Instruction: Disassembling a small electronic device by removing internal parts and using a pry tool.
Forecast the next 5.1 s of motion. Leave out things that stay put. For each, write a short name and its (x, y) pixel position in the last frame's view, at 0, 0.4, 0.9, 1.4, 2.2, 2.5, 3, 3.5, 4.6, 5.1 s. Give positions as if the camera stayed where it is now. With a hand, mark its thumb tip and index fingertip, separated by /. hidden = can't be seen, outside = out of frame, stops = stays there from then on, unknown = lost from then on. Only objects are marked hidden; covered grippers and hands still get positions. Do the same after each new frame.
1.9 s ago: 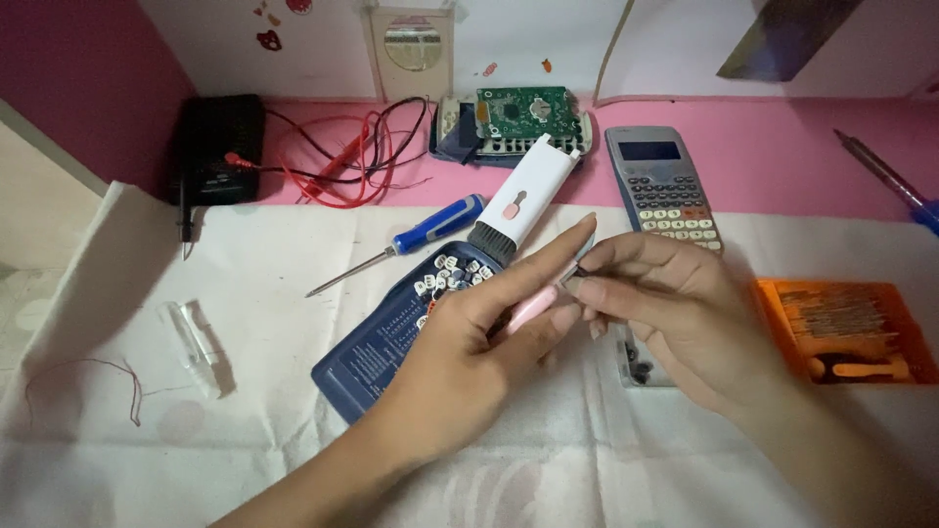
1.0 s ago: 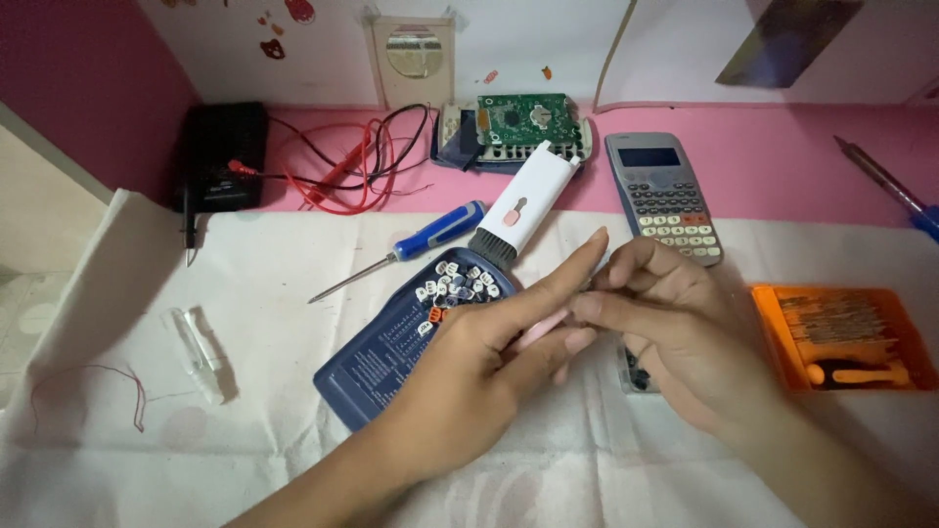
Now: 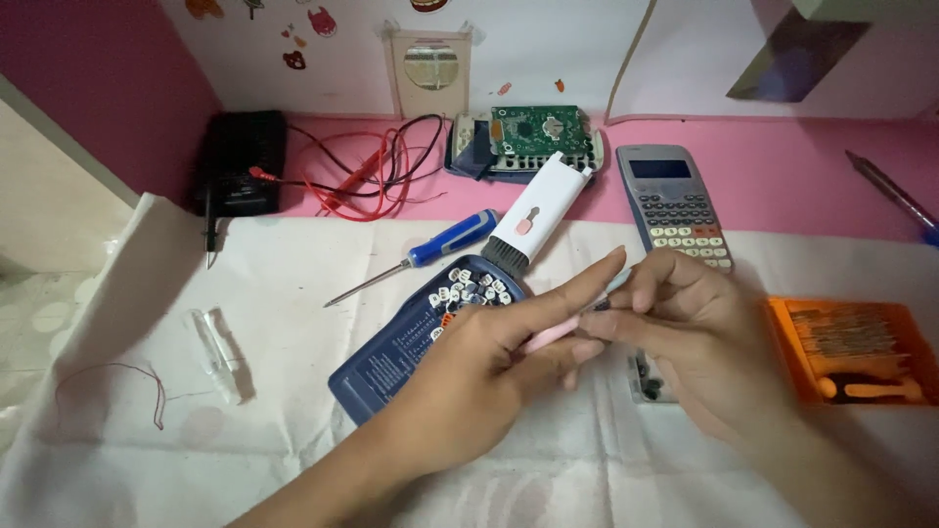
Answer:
pink craft knife with grey tip: (565, 326) (564, 328) (564, 331) (563, 322) (551, 310) (566, 328) (571, 330) (572, 332) (558, 317) (561, 323)
small dark calculator key: (602, 305) (601, 305) (600, 308) (598, 304) (591, 287) (595, 297) (602, 314) (609, 307) (587, 301) (585, 306)
left hand: (590, 347)/(619, 257) (586, 351)/(623, 258) (586, 351)/(616, 262) (592, 357)/(627, 258) (582, 332)/(613, 251) (600, 360)/(631, 267) (602, 356)/(624, 260) (606, 358)/(631, 259) (592, 342)/(614, 248) (593, 344)/(609, 246)
right hand: (595, 324)/(638, 314) (598, 320)/(639, 312) (600, 323)/(641, 313) (596, 320)/(645, 305) (604, 309)/(604, 287) (588, 322)/(597, 320) (591, 327)/(611, 320) (601, 316)/(603, 319) (597, 313)/(574, 312) (598, 314)/(579, 308)

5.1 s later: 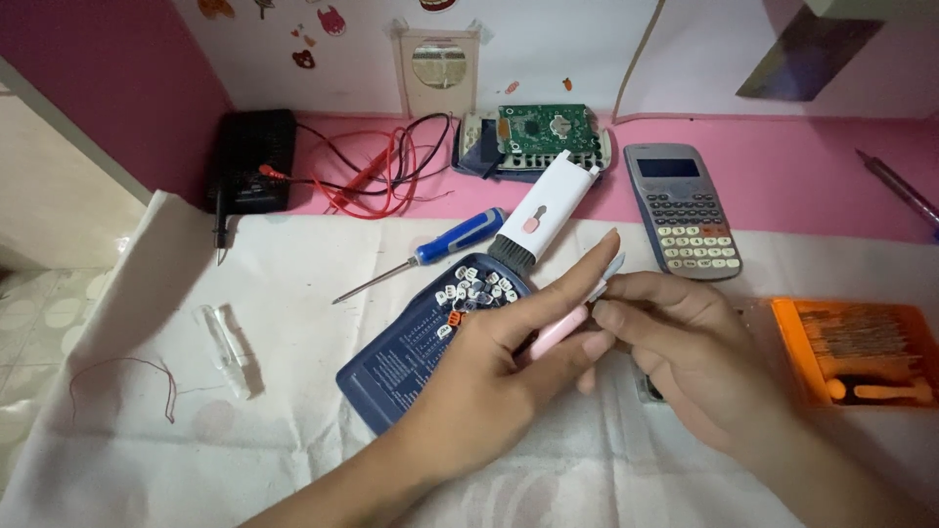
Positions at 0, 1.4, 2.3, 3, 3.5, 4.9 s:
left hand: (602, 341)/(619, 244) (599, 342)/(614, 242) (599, 352)/(626, 264) (599, 353)/(626, 262) (592, 344)/(613, 253) (587, 350)/(616, 256)
right hand: (607, 312)/(588, 306) (623, 295)/(608, 295) (605, 326)/(604, 312) (605, 319)/(608, 307) (600, 318)/(590, 310) (593, 317)/(584, 311)

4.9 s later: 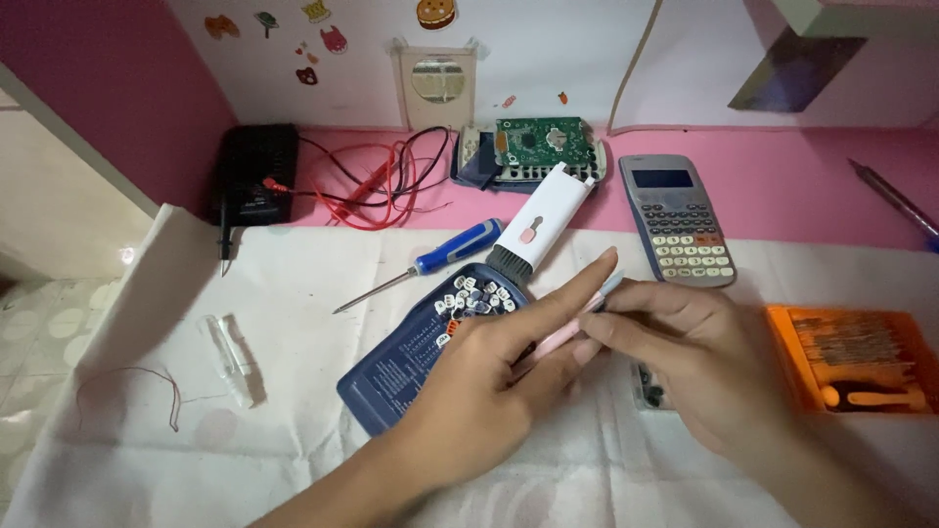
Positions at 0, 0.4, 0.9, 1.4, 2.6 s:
pink craft knife with grey tip: (566, 330) (565, 325) (569, 331) (566, 329) (552, 313)
left hand: (584, 351)/(611, 260) (582, 345)/(603, 255) (586, 347)/(610, 261) (583, 346)/(609, 257) (602, 338)/(616, 331)
right hand: (591, 321)/(582, 315) (589, 313)/(562, 329) (591, 316)/(589, 319) (591, 309)/(585, 326) (619, 330)/(577, 333)

